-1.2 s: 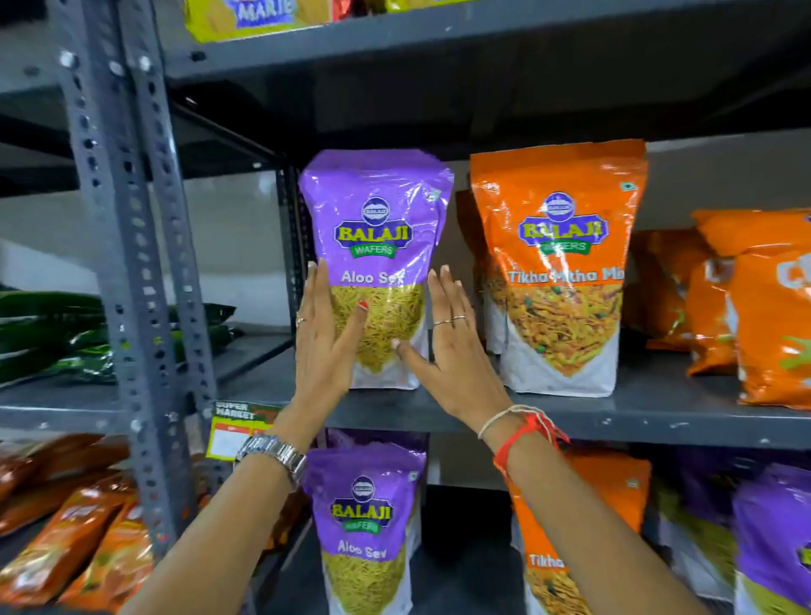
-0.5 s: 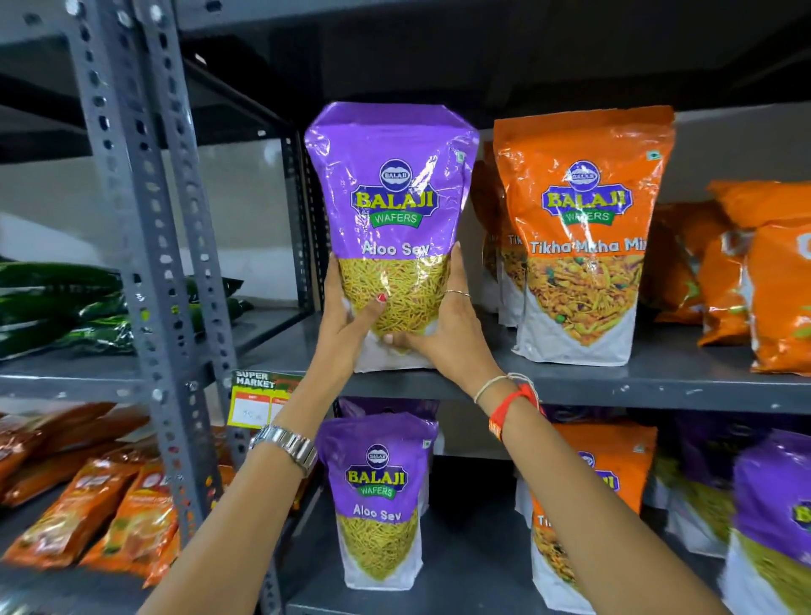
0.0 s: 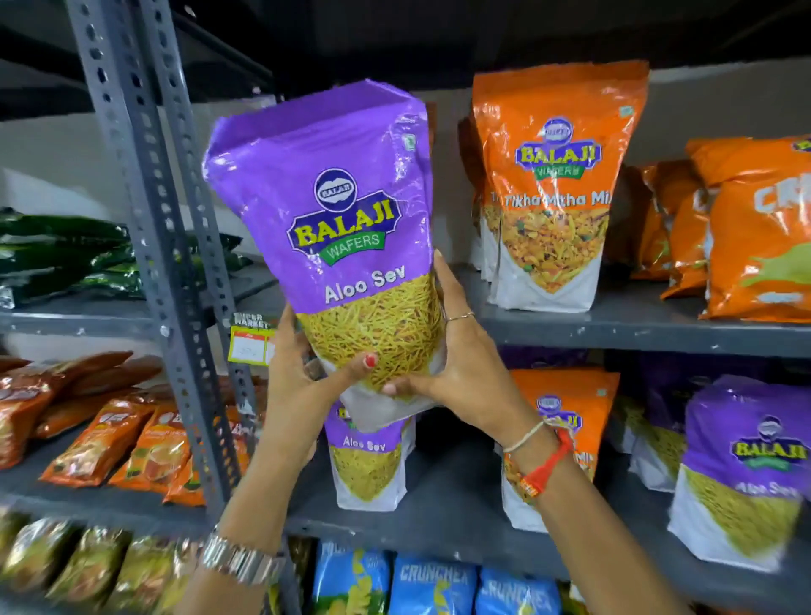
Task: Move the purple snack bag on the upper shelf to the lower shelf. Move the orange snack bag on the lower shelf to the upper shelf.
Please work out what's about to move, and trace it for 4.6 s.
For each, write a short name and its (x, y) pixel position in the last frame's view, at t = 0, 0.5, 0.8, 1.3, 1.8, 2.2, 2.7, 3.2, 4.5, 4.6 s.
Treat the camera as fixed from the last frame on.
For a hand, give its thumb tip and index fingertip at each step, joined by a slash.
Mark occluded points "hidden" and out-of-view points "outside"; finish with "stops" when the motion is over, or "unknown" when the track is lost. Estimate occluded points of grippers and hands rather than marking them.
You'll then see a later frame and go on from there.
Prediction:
purple Aloo Sev snack bag: (352, 260) (401, 427) (428, 441) (445, 428) (442, 436) stops
orange Tikha Mitha snack bag: (560, 444) (560, 444) (560, 444) (560, 444) (551, 425) (544, 432) (550, 441) (501, 260) (364, 188) (362, 189)
left hand: (384, 366)/(324, 295) (433, 513)/(366, 467) (452, 519)/(392, 481) (458, 488)/(408, 462) (534, 487)/(507, 447) (540, 482)/(513, 445) (532, 507)/(514, 457) (487, 349)/(455, 300) (351, 242)/(331, 218) (349, 238)/(322, 215)
right hand: (376, 388)/(426, 253) (418, 528)/(454, 421) (448, 534)/(476, 443) (461, 502)/(482, 438) (541, 481)/(591, 454) (545, 494)/(578, 452) (551, 520)/(589, 472) (515, 363)/(570, 294) (355, 240)/(407, 210) (363, 240)/(420, 203)

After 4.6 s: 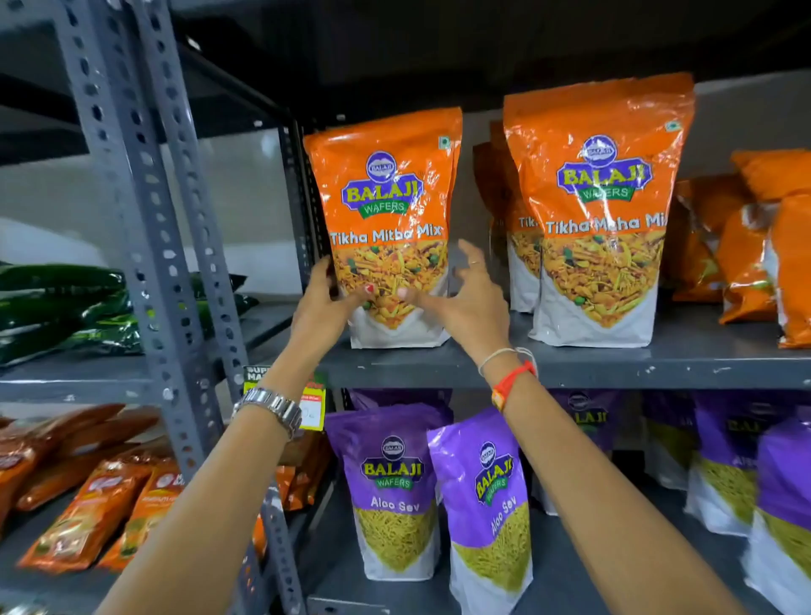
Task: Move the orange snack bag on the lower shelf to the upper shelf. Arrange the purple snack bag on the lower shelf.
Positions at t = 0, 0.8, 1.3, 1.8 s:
purple Aloo Sev snack bag: (488, 510) (484, 497) (518, 490) (607, 491)
orange Tikha Mitha snack bag: (388, 231) (408, 280) stops
left hand: (375, 285)/(341, 260) (460, 508)/(440, 503) (482, 503)/(482, 495) (561, 483)/(573, 492)
right hand: (396, 288)/(452, 242) (496, 492)/(522, 476) (531, 501)/(533, 483) (619, 523)/(627, 513)

